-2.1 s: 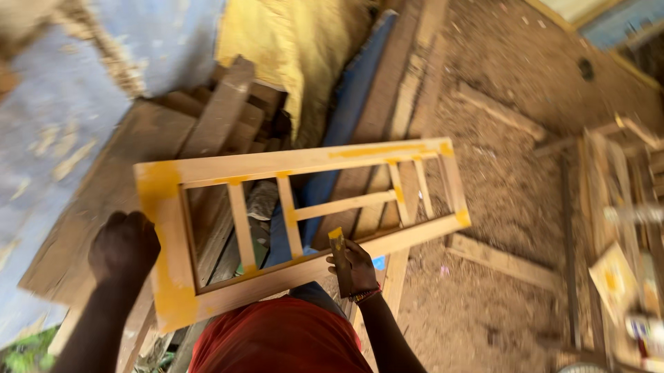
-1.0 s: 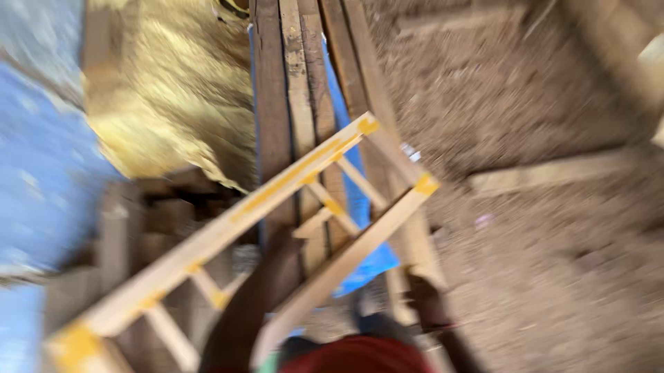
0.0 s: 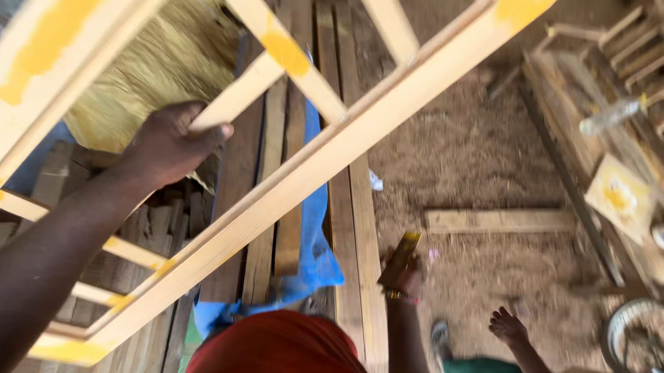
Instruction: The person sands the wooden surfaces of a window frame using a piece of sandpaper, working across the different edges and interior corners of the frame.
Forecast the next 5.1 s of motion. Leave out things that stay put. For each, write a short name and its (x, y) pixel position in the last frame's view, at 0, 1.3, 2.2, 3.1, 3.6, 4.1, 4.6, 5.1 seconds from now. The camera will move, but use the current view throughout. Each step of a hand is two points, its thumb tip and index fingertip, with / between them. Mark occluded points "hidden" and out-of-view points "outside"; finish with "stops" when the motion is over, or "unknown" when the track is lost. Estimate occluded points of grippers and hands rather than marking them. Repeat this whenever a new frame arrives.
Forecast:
wooden window frame with yellow putty patches: (197, 135) (91, 232) (198, 256) (210, 266) (205, 263) (167, 281) (141, 282) (136, 283)
flat yellow-tipped scraper or sandpaper strip: (400, 260) (388, 231) (413, 260) (329, 250) (232, 271) (161, 254) (170, 246) (170, 245)
left hand: (227, 129)/(216, 132) (73, 222)/(103, 214) (178, 238)/(198, 235) (194, 272)/(189, 274) (13, 260)/outside outside outside outside
right hand: (416, 253)/(412, 244) (407, 228)/(405, 213) (428, 249)/(418, 236) (325, 247)/(323, 239) (223, 285)/(225, 264) (156, 265)/(158, 243) (164, 259)/(165, 238) (163, 259)/(164, 239)

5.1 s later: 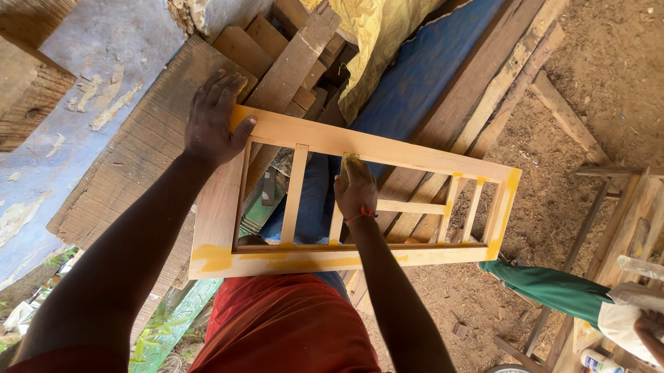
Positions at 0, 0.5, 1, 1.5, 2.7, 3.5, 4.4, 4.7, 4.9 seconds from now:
wooden window frame with yellow putty patches: (371, 205) (374, 204) (369, 211) (376, 212) (369, 200) (343, 203) (368, 204) stops
right hand: (338, 176)/(347, 160) (357, 180)/(350, 164) (372, 186)/(366, 174) (346, 189)/(355, 172) (355, 172)/(355, 169) (357, 177)/(359, 147) (338, 176)/(352, 162) (337, 177)/(350, 161) (345, 181)/(353, 168)

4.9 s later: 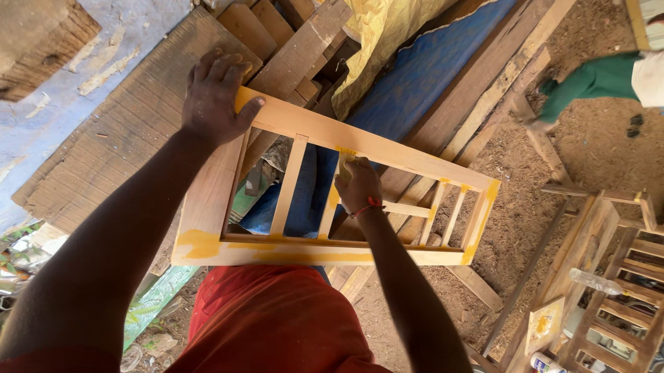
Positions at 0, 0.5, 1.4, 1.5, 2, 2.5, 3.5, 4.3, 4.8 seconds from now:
wooden window frame with yellow putty patches: (361, 204) (359, 202) (359, 205) (358, 206) (350, 185) (337, 172) (339, 171) (334, 166) (382, 199)
flat yellow-tipped scraper or sandpaper strip: (345, 165) (340, 158) (374, 168) (380, 175) (375, 213) (378, 215) (384, 222) (369, 204) (355, 205)
left hand: (261, 101)/(244, 64) (258, 100)/(239, 62) (253, 98)/(236, 62) (253, 99)/(239, 66) (326, 153)/(315, 135) (319, 138)/(305, 118) (318, 140)/(307, 114) (300, 147)/(300, 139) (266, 108)/(264, 90)
right hand: (337, 177)/(346, 164) (352, 171)/(343, 157) (381, 180)/(378, 174) (385, 186)/(380, 177) (374, 219)/(375, 207) (377, 222)/(377, 208) (383, 229)/(383, 214) (379, 208)/(371, 195) (363, 195)/(357, 175)

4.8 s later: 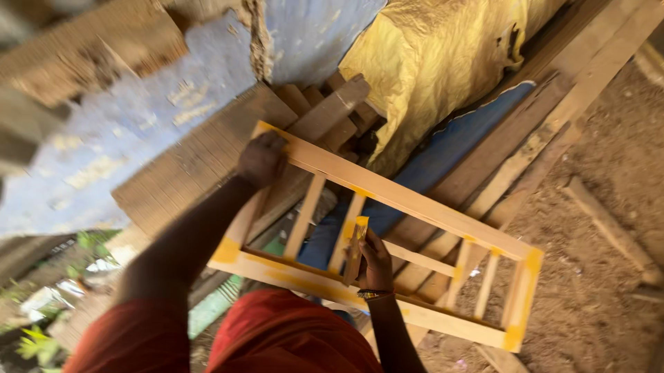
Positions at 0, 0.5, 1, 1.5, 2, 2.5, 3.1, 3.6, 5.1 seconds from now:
wooden window frame with yellow putty patches: (379, 246) (356, 232) (352, 227) (345, 229) (355, 223) (340, 232) (344, 229) (342, 226) (352, 228)
flat yellow-tipped scraper or sandpaper strip: (355, 250) (310, 185) (310, 181) (308, 178) (305, 183) (311, 183) (324, 194) (296, 182) (323, 194)
left hand: (287, 157)/(288, 144) (282, 155)/(280, 144) (284, 157)/(281, 145) (286, 159)/(282, 147) (287, 160)/(281, 150) (276, 160)/(274, 149) (280, 157)/(277, 145) (279, 160)/(276, 148) (271, 153)/(270, 148)
right hand: (362, 241)/(360, 224) (301, 191)/(314, 181) (294, 188)/(309, 176) (294, 187)/(305, 175) (313, 204)/(303, 182) (319, 200)/(311, 182) (322, 202)/(327, 187) (288, 191)/(304, 176) (322, 204)/(326, 190)

